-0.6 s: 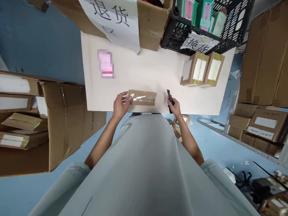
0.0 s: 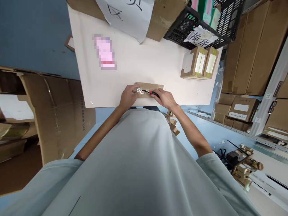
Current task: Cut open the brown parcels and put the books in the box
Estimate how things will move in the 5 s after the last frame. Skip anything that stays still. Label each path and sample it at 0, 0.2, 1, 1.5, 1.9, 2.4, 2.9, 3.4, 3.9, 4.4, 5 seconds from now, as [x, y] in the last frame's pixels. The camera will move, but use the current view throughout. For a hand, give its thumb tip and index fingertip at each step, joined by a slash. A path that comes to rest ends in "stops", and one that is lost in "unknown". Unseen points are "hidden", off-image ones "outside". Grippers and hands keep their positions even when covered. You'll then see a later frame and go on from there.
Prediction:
red and black utility knife: [152, 94] [148, 92] [153, 91] [156, 91] [171, 92] [173, 92] [174, 93] [171, 94] [168, 94] [168, 96] [156, 97]
left hand: [138, 93]/[139, 87] [138, 92]/[140, 87] [138, 93]/[140, 87] [137, 92]/[139, 86] [136, 93]/[138, 87] [139, 93]/[138, 87] [158, 89]/[160, 86] [158, 90]/[159, 88] [158, 91]/[160, 89] [158, 90]/[161, 89] [142, 86]/[141, 85]

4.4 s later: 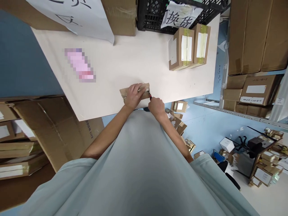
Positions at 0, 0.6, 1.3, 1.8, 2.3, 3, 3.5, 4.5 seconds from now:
red and black utility knife: [151, 98] [134, 103] [128, 103] [127, 103] [128, 105] [158, 98] [165, 89] [159, 86]
left hand: [144, 91]/[147, 89] [124, 90]/[123, 90] [124, 91]/[123, 89] [123, 91]/[124, 89] [123, 91]/[124, 89] [134, 95]/[134, 85] [146, 97]/[146, 78] [138, 101]/[135, 80]
right hand: [153, 102]/[151, 103] [136, 105]/[134, 106] [128, 106]/[128, 104] [127, 105]/[128, 104] [129, 109]/[130, 108] [157, 101]/[154, 99] [164, 91]/[162, 89] [158, 88]/[155, 87]

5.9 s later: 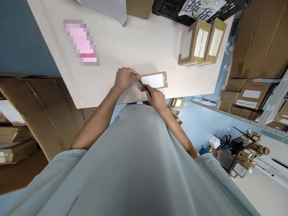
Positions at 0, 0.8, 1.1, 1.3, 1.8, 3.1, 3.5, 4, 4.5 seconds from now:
red and black utility knife: [147, 89] [143, 86] [145, 92] [146, 95] [146, 93] [172, 84] [171, 87] [173, 89] hidden
left hand: [139, 77]/[139, 77] [139, 76]/[139, 76] [139, 76]/[139, 76] [140, 75]/[139, 76] [138, 76]/[137, 76] [163, 83]/[163, 75] [162, 83]/[162, 76] [159, 85]/[158, 75] [145, 86]/[141, 75]

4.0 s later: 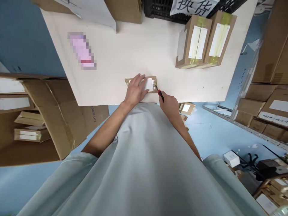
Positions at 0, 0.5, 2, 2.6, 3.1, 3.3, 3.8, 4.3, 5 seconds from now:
small flat brown parcel: [142, 85] [142, 86] [145, 87] [145, 87] [151, 88] [149, 88] [144, 89] stops
red and black utility knife: [161, 95] hidden [169, 87] [151, 89] [169, 91] [171, 91] [172, 84] [172, 89] [172, 89]
left hand: [148, 90]/[148, 79] [134, 90]/[131, 79] [134, 87]/[132, 79] [134, 86]/[132, 79] [139, 87]/[138, 80] [137, 87]/[136, 80] [132, 88]/[129, 81] [138, 89]/[137, 80] [137, 85]/[138, 77]

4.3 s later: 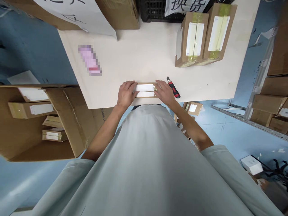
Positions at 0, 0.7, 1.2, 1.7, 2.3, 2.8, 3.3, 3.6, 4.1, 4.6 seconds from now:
small flat brown parcel: [145, 90] [144, 90] [142, 92] [144, 93] [139, 88] [137, 83] [139, 83] stops
translucent white wrapping: hidden hidden hidden hidden [119, 86] [119, 86] [119, 86] [119, 86] [127, 77] [136, 77]
left hand: [138, 91]/[137, 82] [137, 86]/[138, 79] [139, 90]/[140, 83] [134, 90]/[140, 88] [131, 79]/[134, 77] [128, 74]/[130, 71] [141, 94]/[129, 73] [137, 90]/[128, 71] [136, 87]/[133, 80] [136, 85]/[137, 85]
right hand: [155, 90]/[153, 84] [157, 87]/[151, 79] [151, 95]/[151, 90] [155, 100]/[152, 100] [153, 94]/[149, 91] [146, 93]/[147, 88] [152, 86]/[157, 85] [155, 87]/[159, 82] [153, 88]/[151, 80] [153, 88]/[151, 83]

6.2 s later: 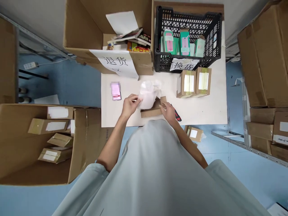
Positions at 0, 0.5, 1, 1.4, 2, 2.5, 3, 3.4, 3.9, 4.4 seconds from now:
small flat brown parcel: [152, 109] [145, 106] [131, 101] [131, 101] [131, 101] [131, 101] [131, 101] [131, 101] hidden hidden
translucent white wrapping: [149, 94] [142, 101] [140, 104] [142, 104] [144, 100] [148, 96] [145, 91] [149, 92] [142, 98] [143, 100]
small peach-colored book: [147, 98] [148, 102] [150, 103] [151, 103] [147, 104] [140, 97] [145, 96] [144, 99] [146, 102] [156, 99]
left hand: [143, 98]/[143, 100] [140, 103]/[143, 105] [138, 101]/[138, 98] [153, 113]/[148, 101] [143, 106]/[146, 104] [134, 102]/[136, 99] [139, 101]/[142, 98] [146, 101]/[144, 101] [139, 101]/[140, 102] [140, 100]/[137, 100]
right hand: [160, 106]/[160, 103] [154, 102]/[156, 103] [155, 104]/[158, 104] [147, 105]/[153, 107] [154, 103]/[154, 104] [174, 96]/[176, 98] [148, 99]/[154, 102] [147, 105]/[146, 107] [154, 100]/[156, 98] [160, 95]/[162, 98]

